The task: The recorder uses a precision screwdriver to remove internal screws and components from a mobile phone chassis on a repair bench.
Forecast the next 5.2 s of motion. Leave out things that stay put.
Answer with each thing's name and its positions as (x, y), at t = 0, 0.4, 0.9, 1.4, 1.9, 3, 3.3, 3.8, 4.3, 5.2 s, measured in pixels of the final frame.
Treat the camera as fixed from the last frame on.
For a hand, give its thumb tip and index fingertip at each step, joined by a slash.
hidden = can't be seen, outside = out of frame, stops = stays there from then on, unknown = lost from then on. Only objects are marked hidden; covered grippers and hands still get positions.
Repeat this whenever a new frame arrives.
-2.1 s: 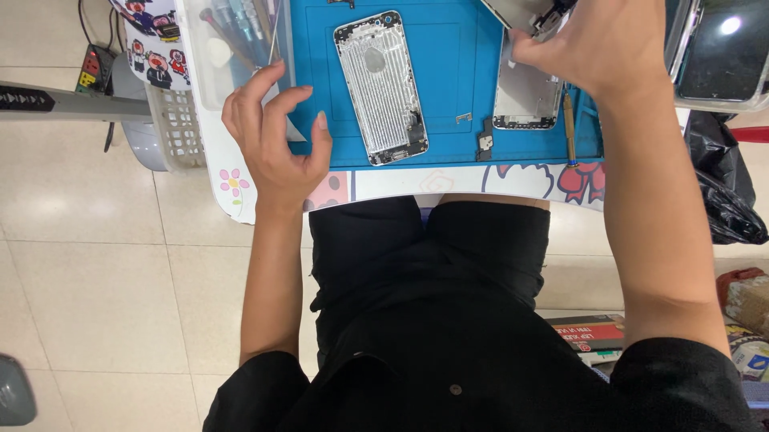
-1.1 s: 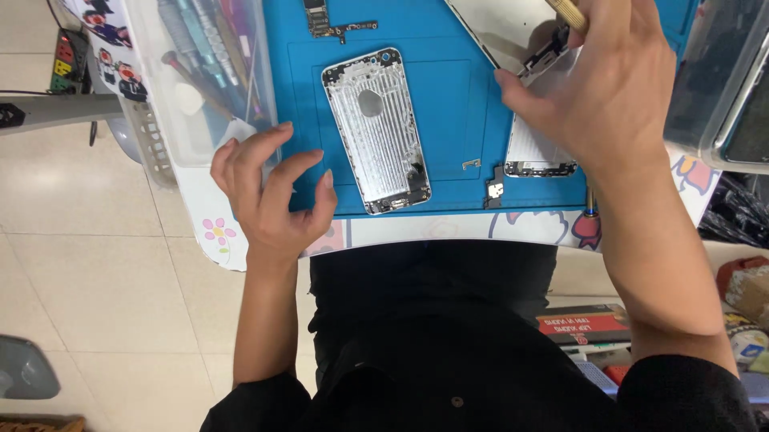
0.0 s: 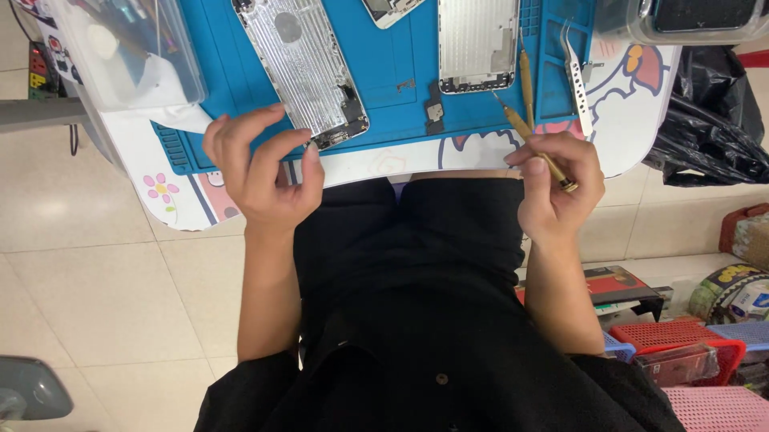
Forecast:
gold precision screwdriver with cross-marked cap: (533, 144) (538, 190) (586, 180) (549, 176) (552, 174) (610, 121) (617, 86) (636, 81) (684, 86) (479, 106)
small metal shield bracket: (591, 68) (591, 68) (591, 68) (591, 68) (591, 68) (591, 68) (596, 64) (603, 63) (631, 60) (402, 47)
left hand: (312, 146)/(303, 137) (378, 161)/(372, 152) (425, 148)/(423, 143) (425, 148)/(420, 139) (407, 216)/(388, 204) (393, 186)/(372, 183) (391, 186)/(370, 182) (392, 181)/(371, 180) (395, 187)/(372, 182) (396, 187)/(373, 180)
right hand: (535, 152)/(541, 146) (554, 190)/(528, 181) (596, 176)/(556, 183) (533, 169)/(519, 175) (535, 167)/(524, 175) (586, 114)/(592, 99) (591, 81)/(603, 56) (608, 75)/(618, 59) (640, 91)/(648, 85) (442, 119)/(462, 98)

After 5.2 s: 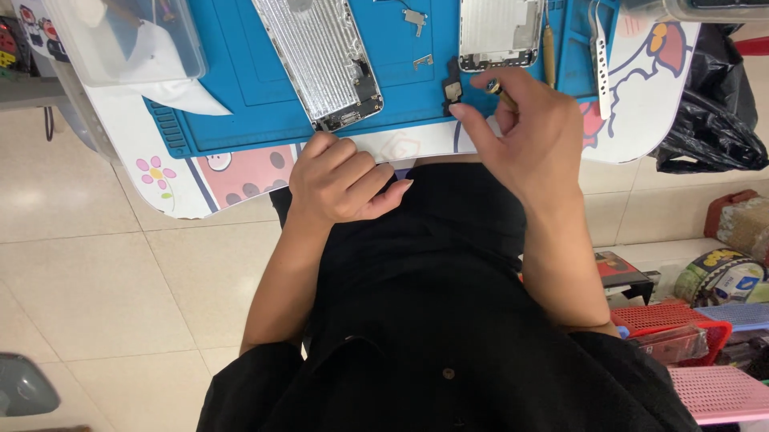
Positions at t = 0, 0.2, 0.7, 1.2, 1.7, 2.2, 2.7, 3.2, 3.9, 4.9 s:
gold precision screwdriver with cross-marked cap: (497, 90) (491, 92) (486, 93) (499, 106) (506, 91) (484, 101) (475, 106) (466, 102) (470, 100) (495, 97)
left hand: (407, 177)/(383, 169) (408, 175)/(382, 169) (408, 178)/(383, 171) (412, 175)/(388, 167) (437, 149)/(425, 143) (445, 151)/(439, 130) (437, 143)/(455, 113) (438, 144)/(454, 115) (437, 146)/(451, 115) (436, 145)/(448, 116)
right hand: (458, 104)/(480, 82) (439, 114)/(478, 83) (450, 108)/(485, 91) (464, 115)/(484, 102) (477, 90)/(487, 80) (483, 100)/(480, 82) (474, 96)/(462, 79) (468, 90)/(474, 81) (478, 94)/(473, 82) (455, 93)/(469, 92)

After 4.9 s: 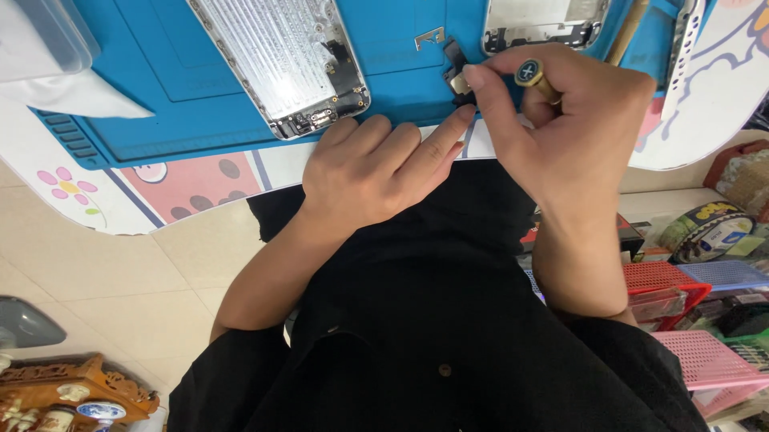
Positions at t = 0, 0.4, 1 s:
gold precision screwdriver with cross-marked cap: (537, 80) (526, 69) (536, 92)
right hand: (478, 70)/(498, 69) (471, 70)/(494, 71) (496, 75)/(503, 59)

